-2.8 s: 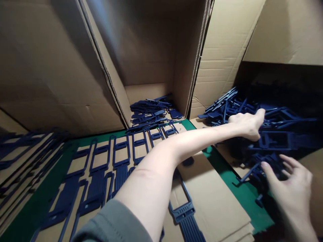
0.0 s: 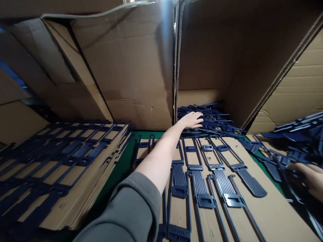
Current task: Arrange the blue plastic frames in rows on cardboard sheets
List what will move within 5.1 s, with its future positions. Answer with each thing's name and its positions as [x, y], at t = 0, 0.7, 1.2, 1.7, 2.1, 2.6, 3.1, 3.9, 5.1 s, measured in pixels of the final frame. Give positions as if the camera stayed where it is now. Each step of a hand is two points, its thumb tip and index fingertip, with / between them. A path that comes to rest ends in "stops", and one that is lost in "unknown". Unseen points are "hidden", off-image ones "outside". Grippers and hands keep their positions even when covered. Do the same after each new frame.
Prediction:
blue plastic frame: hidden hidden [293, 157] [242, 154] [238, 164] [240, 169] [240, 169] [242, 168] [277, 160]
blue plastic frame: hidden [200, 105] [202, 94] hidden hidden hidden hidden hidden hidden
left hand: [201, 125]/[202, 121] [201, 104]/[202, 104] [202, 92]/[202, 93] [223, 126]/[222, 129] [209, 151]/[211, 145] [204, 133]/[206, 128] [201, 123]/[198, 119] [219, 156]/[219, 143] [206, 160]/[212, 148]

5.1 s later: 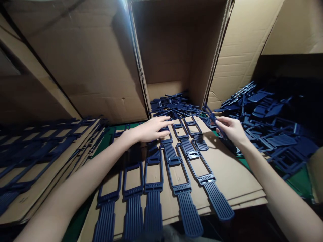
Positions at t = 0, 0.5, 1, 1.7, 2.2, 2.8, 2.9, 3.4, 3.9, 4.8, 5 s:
blue plastic frame: [216, 122] [210, 153] [214, 152] [217, 150] [215, 155] [212, 159] [211, 161] [215, 169] [214, 167] [199, 169] [199, 169]
left hand: [170, 132]/[175, 123] [157, 149]/[168, 143] [167, 169]/[178, 153] [168, 166]/[176, 152] unknown
right hand: [214, 122]/[212, 123] [208, 147]/[203, 145] unknown

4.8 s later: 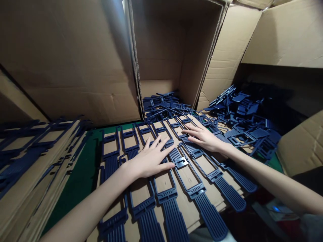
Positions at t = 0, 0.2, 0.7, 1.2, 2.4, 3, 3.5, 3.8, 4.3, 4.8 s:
left hand: [176, 167]/[177, 147] [176, 167]/[177, 146] [174, 165]/[177, 146] [171, 163]/[171, 145] [170, 162]/[173, 146] [171, 166]/[179, 156] [171, 165]/[178, 156] [171, 166]/[177, 156] [185, 206]/[195, 199] [184, 197]/[185, 196]
right hand: [189, 139]/[182, 131] [187, 141]/[181, 132] [185, 141]/[180, 133] [188, 171]/[179, 164] [188, 161]/[178, 153] [189, 143]/[181, 134] stops

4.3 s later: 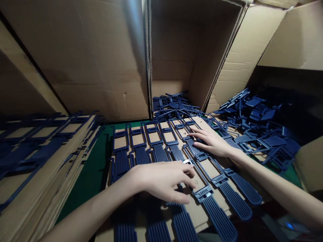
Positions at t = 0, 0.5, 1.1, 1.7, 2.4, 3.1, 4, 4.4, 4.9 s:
blue plastic frame: hidden hidden hidden [219, 123] [239, 121] [214, 124] [212, 130] stops
left hand: [192, 205]/[202, 199] [191, 196]/[192, 195] [190, 172]/[194, 156] stops
right hand: [195, 145]/[188, 135] [194, 145]/[188, 135] [193, 145]/[187, 135] [211, 126]/[209, 125] [237, 116]/[238, 116] [211, 118]/[211, 121] [209, 126]/[209, 128] [209, 126]/[209, 128] [191, 112]/[191, 113]

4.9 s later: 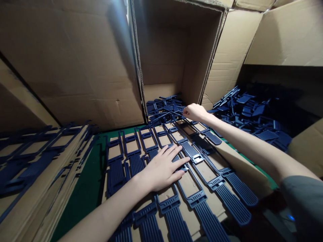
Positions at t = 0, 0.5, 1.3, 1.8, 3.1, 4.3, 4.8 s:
blue plastic frame: hidden [182, 109] [214, 114] hidden [193, 99] hidden hidden
right hand: [186, 114]/[185, 115] [181, 111]/[181, 109] [216, 113]/[216, 113] unknown

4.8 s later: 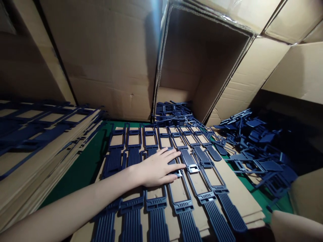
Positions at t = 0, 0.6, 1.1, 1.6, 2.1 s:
blue plastic frame: hidden [232, 162] [243, 177] [254, 168] [244, 171]

